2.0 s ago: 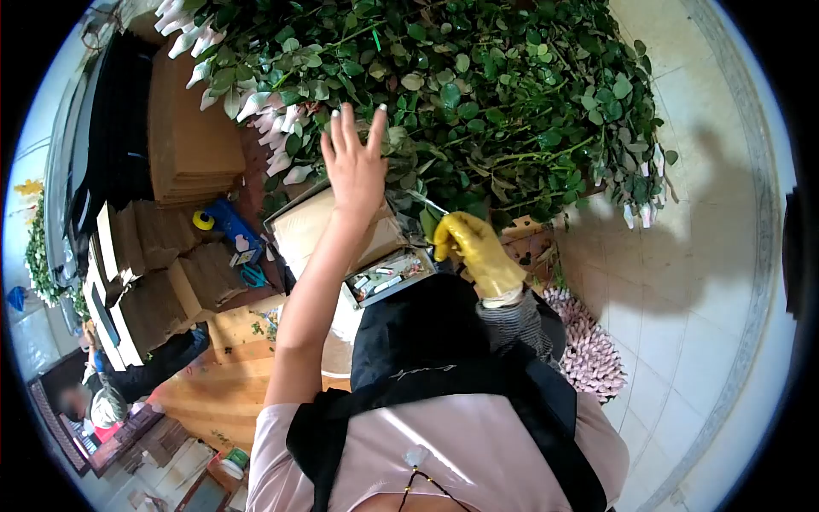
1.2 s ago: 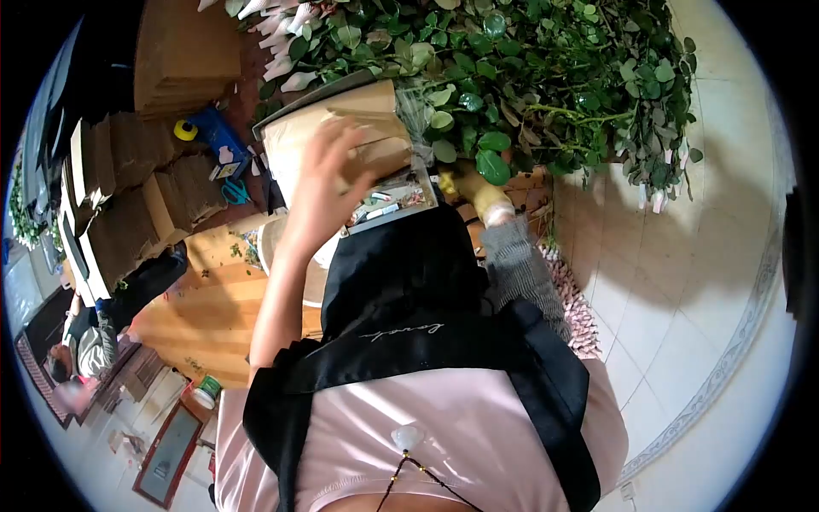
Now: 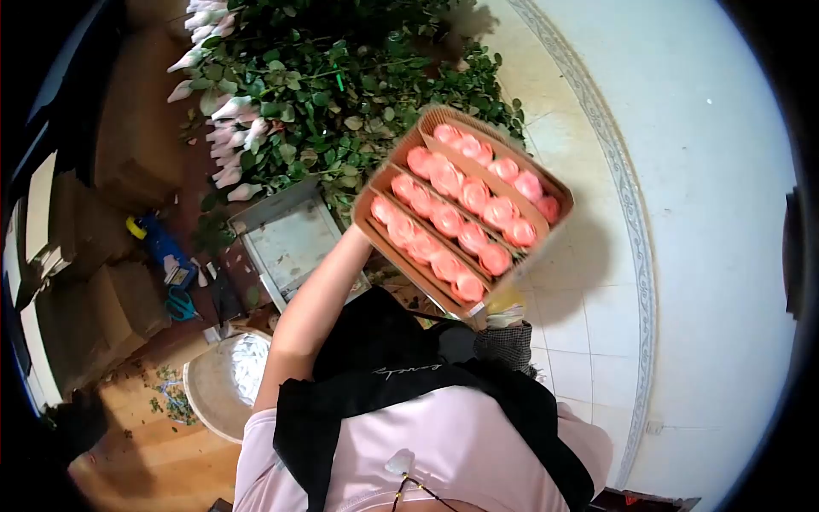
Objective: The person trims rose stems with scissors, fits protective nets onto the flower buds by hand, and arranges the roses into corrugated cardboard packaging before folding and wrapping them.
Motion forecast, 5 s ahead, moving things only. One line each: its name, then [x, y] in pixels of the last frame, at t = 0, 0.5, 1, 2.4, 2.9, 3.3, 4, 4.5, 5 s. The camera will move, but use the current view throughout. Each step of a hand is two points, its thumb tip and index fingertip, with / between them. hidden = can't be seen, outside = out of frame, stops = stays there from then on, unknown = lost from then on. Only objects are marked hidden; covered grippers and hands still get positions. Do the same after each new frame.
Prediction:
rose bouquet wrapped in brown cardboard: [463, 211] [465, 250] [333, 243] [341, 473] stops
left hand: [397, 133]/[442, 150] [347, 153]/[383, 178] [307, 377]/[252, 335] [346, 476]/[346, 464] [348, 475]/[345, 472] [360, 468]/[359, 462] [271, 394]/[268, 388] [263, 396]/[262, 388] [294, 327]/[289, 324]
right hand: [502, 268]/[496, 265] [534, 285]/[533, 279] [269, 230]/[263, 217] [267, 429]/[260, 426] [298, 449]/[290, 441] [306, 431]/[294, 421] [261, 348]/[238, 339] [253, 317]/[227, 300] [322, 227]/[304, 216]

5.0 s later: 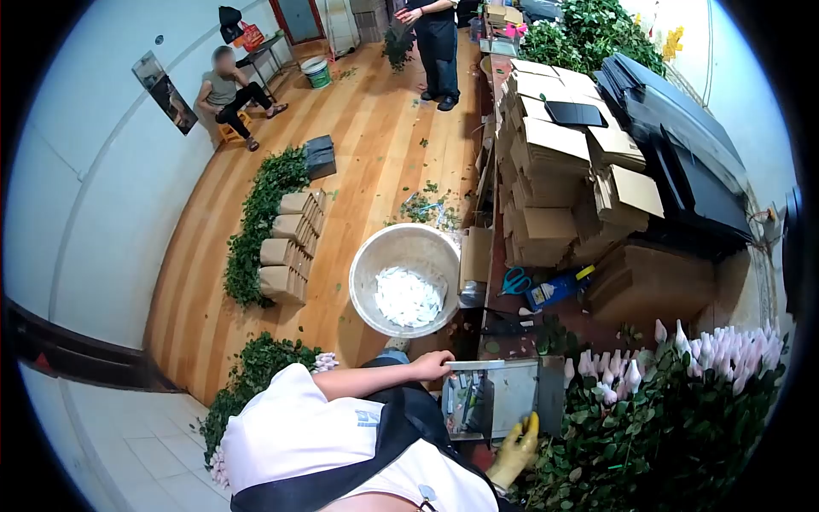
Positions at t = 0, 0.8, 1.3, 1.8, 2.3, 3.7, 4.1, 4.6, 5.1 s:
rose stem with netted bud: hidden hidden hidden hidden [554, 493] outside outside hidden hidden
left hand: [450, 365]/[453, 361] [450, 369]/[444, 370] [451, 367]/[446, 366] [461, 359]/[460, 356] [516, 393]/[519, 394] [453, 495]/[465, 493] [509, 452]/[514, 451] [504, 311]/[503, 305] [492, 294]/[491, 287]
right hand: [519, 427]/[534, 416] [490, 405]/[508, 391] [492, 408]/[513, 398] [497, 414]/[521, 403] [553, 483]/[555, 480] outside unknown

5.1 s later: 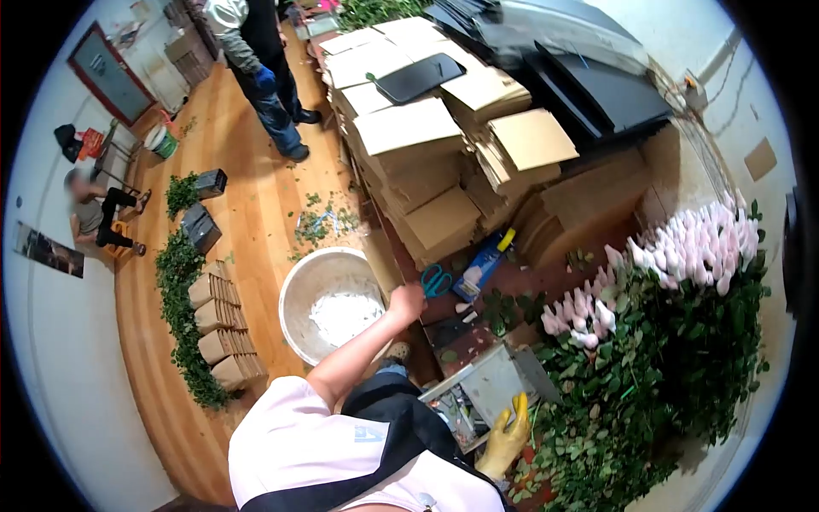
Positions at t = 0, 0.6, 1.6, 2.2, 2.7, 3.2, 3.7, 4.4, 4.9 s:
teal-handled scissors: [434, 282] [471, 402] hidden [601, 442] [702, 367] [682, 373] [695, 314] [736, 336] [715, 304]
bundle of netted roses with green tie: hidden hidden hidden [715, 359] [715, 359] [699, 362] [620, 362] [594, 380] [594, 380]
left hand: [421, 301]/[416, 294] [443, 390]/[448, 383] [517, 404]/[528, 400] [555, 426]/[567, 402] [514, 419]/[522, 414] stops
right hand: [508, 412]/[524, 395] [500, 396]/[495, 368] [508, 413]/[524, 394] [602, 451]/[610, 420] [710, 385]/[712, 348] [695, 374]/[689, 361] [691, 315]/[702, 325] [733, 331]/[746, 348] [710, 299]/[730, 312]

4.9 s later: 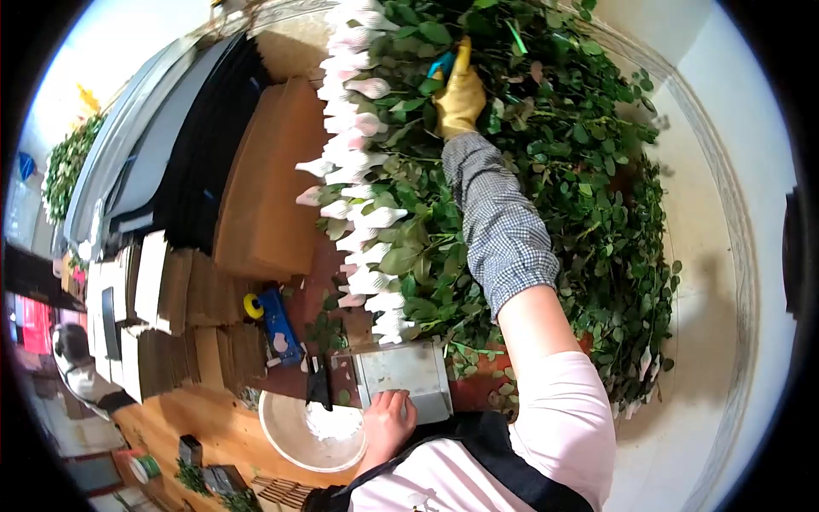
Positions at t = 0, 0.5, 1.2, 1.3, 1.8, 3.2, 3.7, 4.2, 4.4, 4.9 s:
teal-handled scissors: [443, 64] [472, 103] [284, 400] [279, 380] stops
rose stem with netted bud: hidden hidden hidden hidden [500, 284] [510, 274] [521, 308] [680, 323] [673, 344] hidden
left hand: [407, 400]/[407, 396] [405, 404]/[403, 399] [296, 396]/[276, 391] [292, 381]/[269, 375] [327, 397]/[320, 389] [422, 342]/[412, 312] [446, 381]/[435, 361] [371, 234]/[367, 210] [368, 233]/[368, 200] [419, 288]/[407, 260]
right hand: [433, 69]/[468, 41] [461, 96]/[478, 65] [392, 418]/[381, 389] [420, 403]/[420, 372] [508, 284]/[505, 275] [508, 290]/[515, 269] [529, 300]/[519, 286] [665, 358]/[681, 353] [677, 345]/[699, 338] [501, 365]/[510, 333]

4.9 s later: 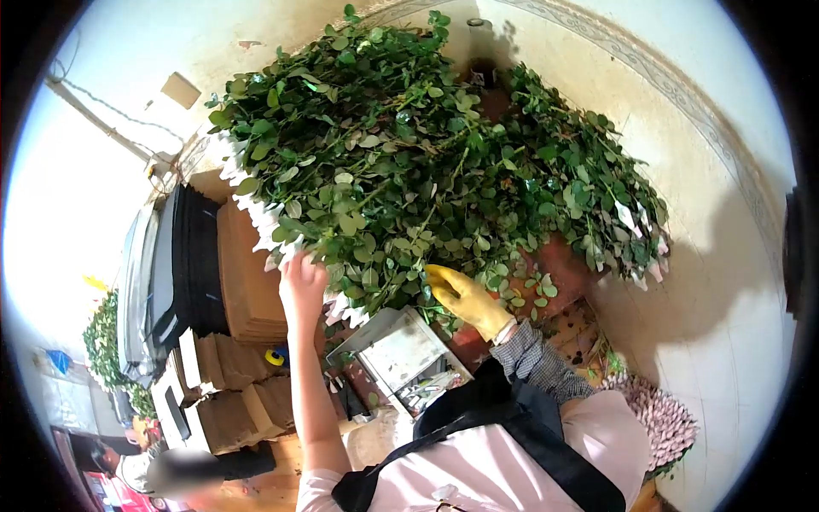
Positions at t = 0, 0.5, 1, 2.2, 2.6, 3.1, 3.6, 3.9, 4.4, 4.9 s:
rose stem with netted bud: [365, 198] [483, 223] [499, 235] [571, 203] hidden hidden hidden hidden hidden hidden
rose stem with netted bud: hidden hidden hidden [416, 227] [473, 225] [621, 180] hidden hidden hidden hidden
rose stem with netted bud: hidden hidden hidden hidden hidden hidden hidden [372, 165] [401, 210] [391, 203]
left hand: [319, 266]/[306, 255] [415, 327]/[405, 303] [303, 252]/[289, 242] [398, 319]/[401, 312] [466, 318]/[467, 306] [376, 342]/[378, 335] [403, 359]/[401, 355] stops
right hand: [432, 294]/[429, 266] [475, 238]/[475, 229] [493, 260]/[494, 255] [560, 230]/[566, 219] [504, 220]/[494, 208] [619, 202]/[632, 181] [416, 243]/[401, 240] [372, 160]/[361, 153] [409, 231]/[401, 219] [392, 217]/[386, 217]

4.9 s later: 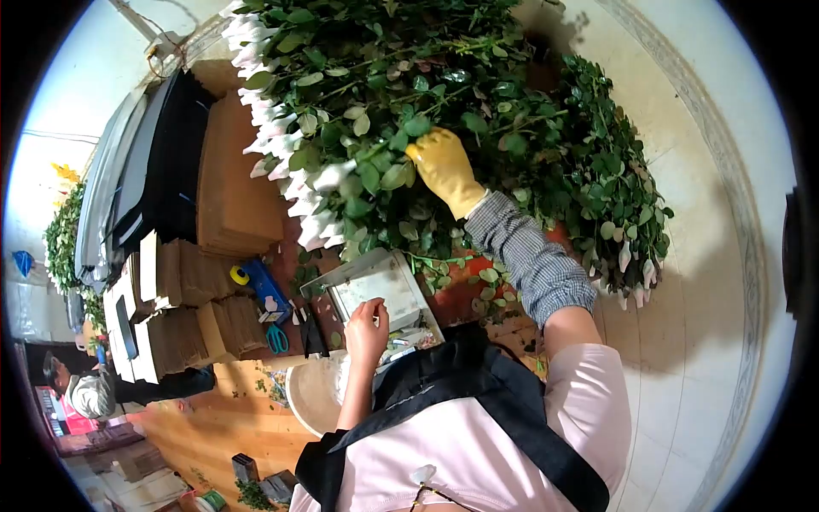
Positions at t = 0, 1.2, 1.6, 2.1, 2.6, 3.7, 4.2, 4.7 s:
rose stem with netted bud: hidden [405, 120] [375, 60] [412, 48] [403, 173] [452, 224] [513, 189] hidden
left hand: [381, 306]/[380, 302] [379, 309]/[378, 305] [379, 309]/[377, 306] [380, 311]/[377, 307] [393, 324]/[403, 299] [367, 318]/[364, 310] [376, 302]/[372, 295] [379, 302]/[375, 305]
right hand: [418, 153]/[412, 151] [409, 145]/[398, 130] [385, 60]/[380, 49] [430, 44]/[422, 21] [410, 174]/[396, 128] [480, 246]/[493, 218] [510, 217]/[520, 195] [527, 202]/[538, 181]

